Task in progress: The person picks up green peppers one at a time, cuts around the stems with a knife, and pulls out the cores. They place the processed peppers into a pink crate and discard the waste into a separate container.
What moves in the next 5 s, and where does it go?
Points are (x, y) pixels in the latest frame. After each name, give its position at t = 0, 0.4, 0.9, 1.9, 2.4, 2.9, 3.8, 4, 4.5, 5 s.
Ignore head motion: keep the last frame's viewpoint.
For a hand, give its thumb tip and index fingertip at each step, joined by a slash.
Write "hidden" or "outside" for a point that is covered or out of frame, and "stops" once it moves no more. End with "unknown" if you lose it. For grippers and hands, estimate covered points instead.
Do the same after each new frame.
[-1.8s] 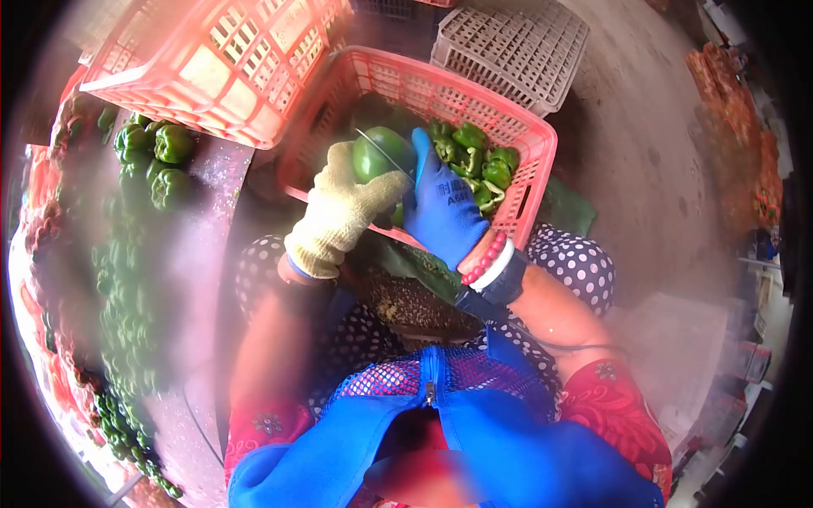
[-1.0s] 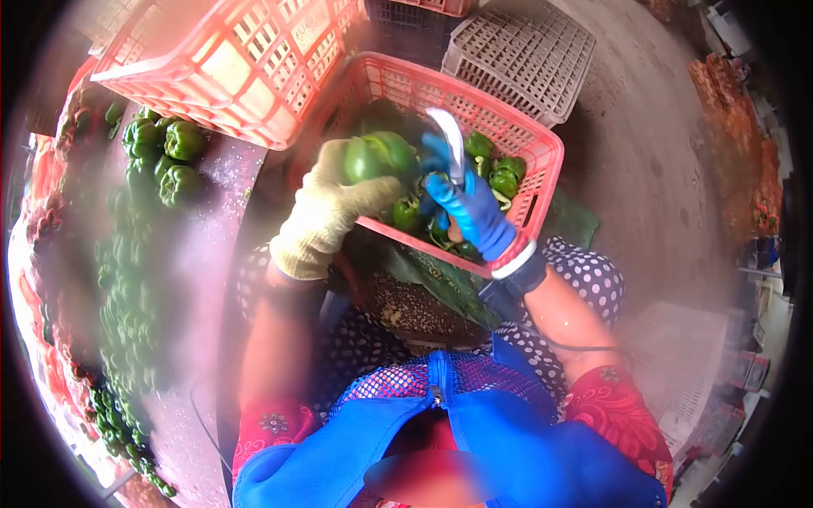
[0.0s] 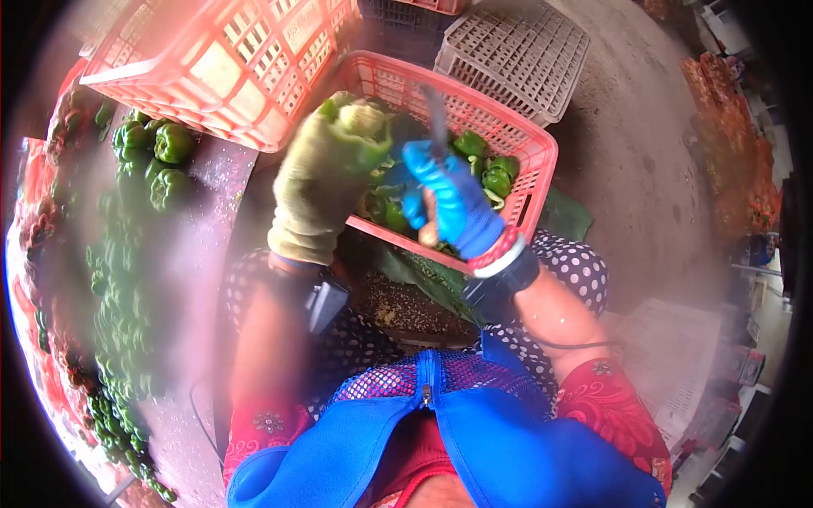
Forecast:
curved knife with wooden handle: (436, 152) (445, 147) (451, 171) (464, 148) (418, 168) (421, 173) hidden hidden (465, 148) (437, 191)
green bell pepper: (358, 132) (407, 143) (414, 191) hidden hidden hidden hidden hidden hidden hidden
green bell pepper: (170, 188) (170, 188) (170, 188) (170, 188) (199, 174) (379, 162) (399, 167) (395, 143) (420, 137) (391, 142)
left hand: (337, 131)/(359, 104) (417, 171)/(392, 141) (418, 184)/(408, 178) (157, 216)/(158, 229) (198, 183)/(188, 171) (352, 166)/(382, 143) (406, 171)/(383, 163) (381, 153)/(376, 147) (396, 154)/(388, 136) (398, 155)/(391, 138)
right hand: (412, 146)/(399, 152) (421, 159)/(419, 146) (421, 202)/(401, 191) (448, 135)/(436, 130) (396, 178)/(389, 176) (423, 189)/(426, 130) (421, 200)/(437, 150) (422, 206)/(437, 178) (455, 135)/(428, 129) (417, 181)/(426, 148)

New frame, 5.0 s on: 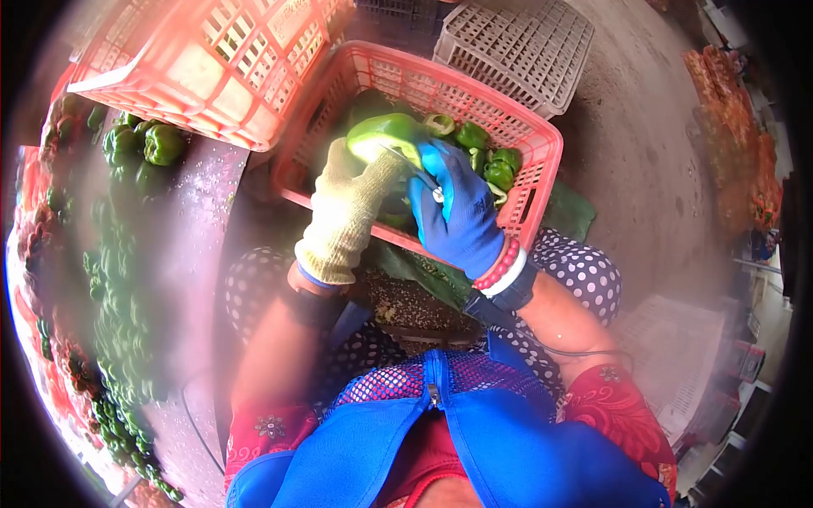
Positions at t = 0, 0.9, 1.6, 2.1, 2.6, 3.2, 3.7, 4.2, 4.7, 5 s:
curved knife with wooden handle: (437, 193) (446, 168) (445, 192) hidden hidden (492, 159) (438, 182) (427, 195) (495, 143) (481, 150)
green bell pepper: (387, 140) (405, 165) (414, 161) (438, 151) (468, 138) hidden hidden hidden hidden hidden
green bell pepper: (163, 144) (163, 144) (163, 144) (163, 144) (163, 144) (163, 144) (171, 161) (186, 187) (455, 154) (427, 157)
left hand: (395, 155)/(387, 135) (397, 167)/(389, 163) (412, 178)/(401, 170) (442, 195)/(432, 148) (386, 124)/(392, 97) (211, 325)/(193, 324) (173, 143)/(171, 135) (169, 193)/(176, 174) (443, 213)/(430, 103) (443, 202)/(420, 107)
right hand: (416, 183)/(425, 147) (427, 167)/(408, 165) (451, 148)/(403, 147) (465, 153)/(433, 167) (479, 141)/(448, 122) (494, 114)/(473, 116) (412, 193)/(396, 183) (397, 178)/(397, 190) (449, 169)/(443, 118) (447, 160)/(439, 131)

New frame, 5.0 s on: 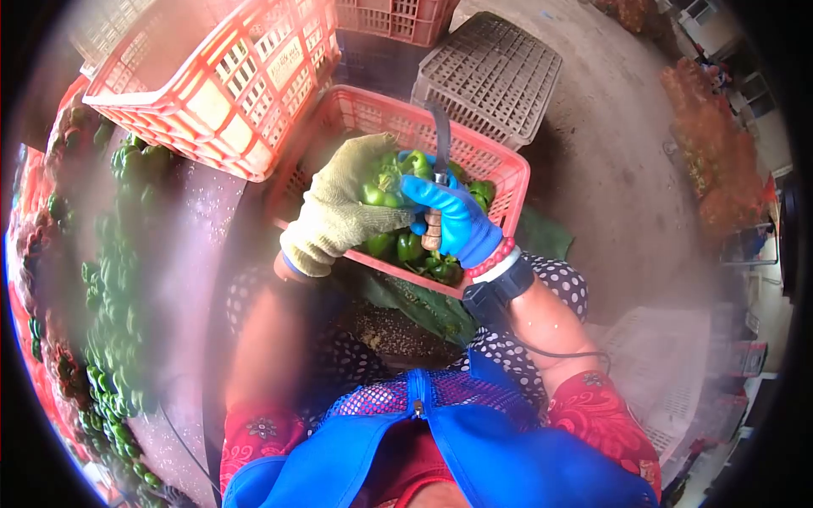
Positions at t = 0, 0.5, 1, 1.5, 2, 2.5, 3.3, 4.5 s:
curved knife with wooden handle: (440, 175) (439, 162) (421, 165) (430, 184) (430, 191) (391, 172) (369, 198) (414, 173)
green bell pepper: (394, 182) (408, 159) (386, 159) (385, 180) (381, 194) hidden hidden hidden
green bell pepper: hidden hidden hidden hidden hidden hidden (167, 253) (354, 172)
left hand: (408, 219)/(388, 142) (318, 144)/(322, 136) (372, 153)/(374, 138) (398, 190)/(367, 183) (347, 158)/(363, 164) (212, 221)/(233, 231) (176, 263)/(156, 259) (374, 201)/(359, 162)
right hand: (410, 184)/(405, 162) (422, 156)/(390, 143) (396, 156)/(383, 149) (396, 187)/(391, 153) (400, 198)/(378, 181) (371, 191)/(380, 182) (350, 221)/(356, 206) (379, 192)/(384, 140)

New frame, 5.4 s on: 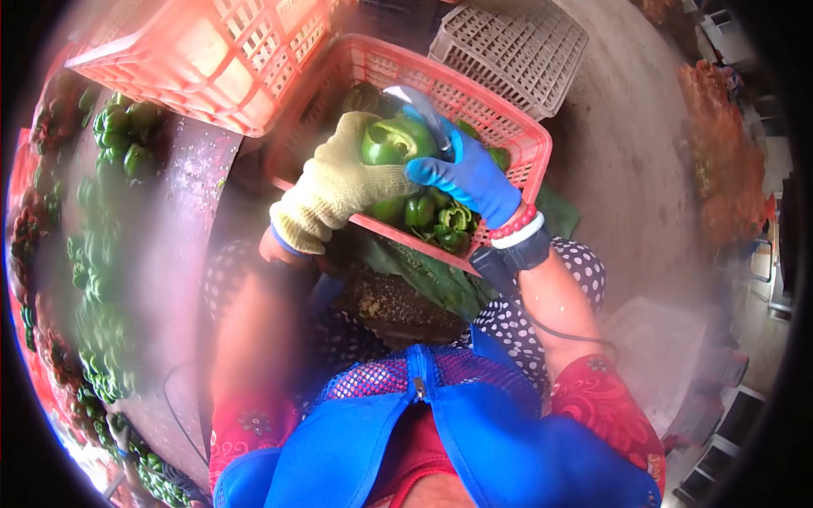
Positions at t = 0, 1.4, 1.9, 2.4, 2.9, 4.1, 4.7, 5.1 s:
curved knife with wooden handle: (438, 137) (469, 143) (453, 208) (466, 171) (458, 146) (423, 179) (403, 202) (404, 190)
green bell pepper: (398, 145) (429, 129) (441, 145) (453, 114) (407, 152) hidden hidden hidden
left hand: (409, 177)/(381, 125) (422, 165)/(436, 128) (429, 148)/(413, 155) (289, 107)/(354, 139) (254, 318)/(244, 293) (197, 373)/(192, 370) (130, 215)/(108, 214) (145, 228)/(112, 217)
right hand: (414, 166)/(402, 90) (444, 125)/(425, 126) (464, 114)/(422, 129) (488, 90)/(436, 99) (459, 122)/(402, 133) (405, 129)/(398, 131) (372, 161)/(372, 165) (374, 185)/(372, 179)

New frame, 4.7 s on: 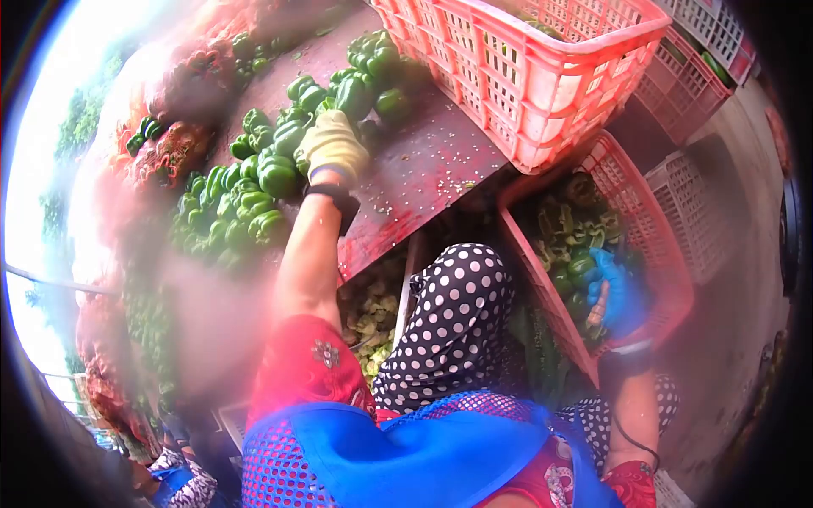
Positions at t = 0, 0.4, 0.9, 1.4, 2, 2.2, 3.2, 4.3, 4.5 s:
curved knife with wooden handle: (602, 295) (610, 287) (618, 271) (644, 270) (627, 266) (622, 266) (666, 285) (650, 306) (661, 281)
green bell pepper: hidden (357, 142) (574, 215) (638, 261) (626, 249) (628, 252) (639, 276) (668, 261) (645, 259)
left hand: (364, 143)/(337, 125) (374, 165)/(342, 131) (584, 235)/(582, 214) (637, 267)/(647, 252) (631, 275)/(621, 238) (634, 277)/(631, 245) (644, 298)/(641, 244) (625, 217)/(611, 189) (656, 279)/(633, 252)
right hand: (604, 253)/(593, 254) (599, 272)/(591, 265) (602, 281)/(620, 247) (637, 288)/(665, 249) (626, 286)/(661, 247) (621, 284)/(660, 247) (648, 294)/(644, 248) (692, 262)/(666, 243) (665, 262)/(643, 250)

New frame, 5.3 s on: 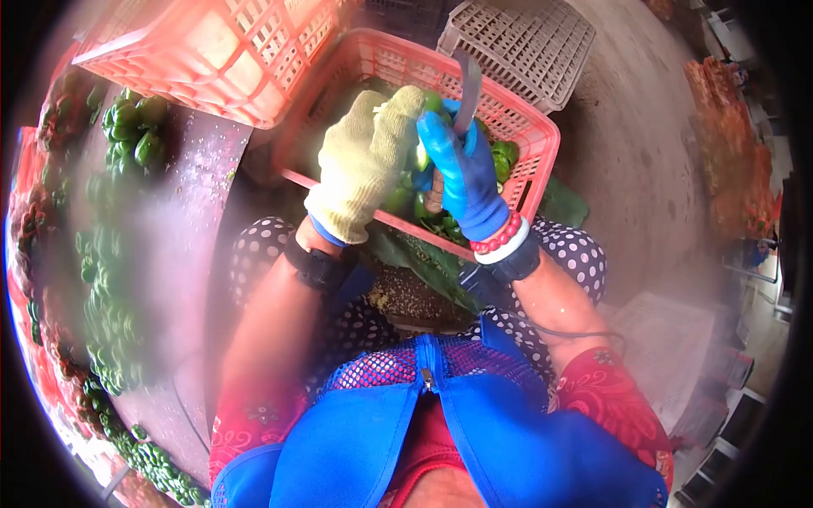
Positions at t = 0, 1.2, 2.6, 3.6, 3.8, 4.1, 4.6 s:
curved knife with wooden handle: (460, 130) (454, 147) (429, 159) (445, 174) (441, 163) (426, 156) (386, 169)
green bell pepper: hidden hidden (167, 157) (162, 161) (162, 161) (173, 147) (271, 165)
left hand: (417, 114)/(408, 110) (194, 288)/(191, 298) (181, 174)/(163, 185) (193, 288)/(192, 301) (161, 184)/(165, 192) (189, 146)/(165, 137) (282, 176)/(297, 138)
right hand: (424, 118)/(417, 105) (434, 101)/(432, 116) (409, 146)/(388, 149) (436, 129)/(417, 134) (442, 117)/(411, 116) (419, 135)/(399, 152) (380, 179)/(381, 129)

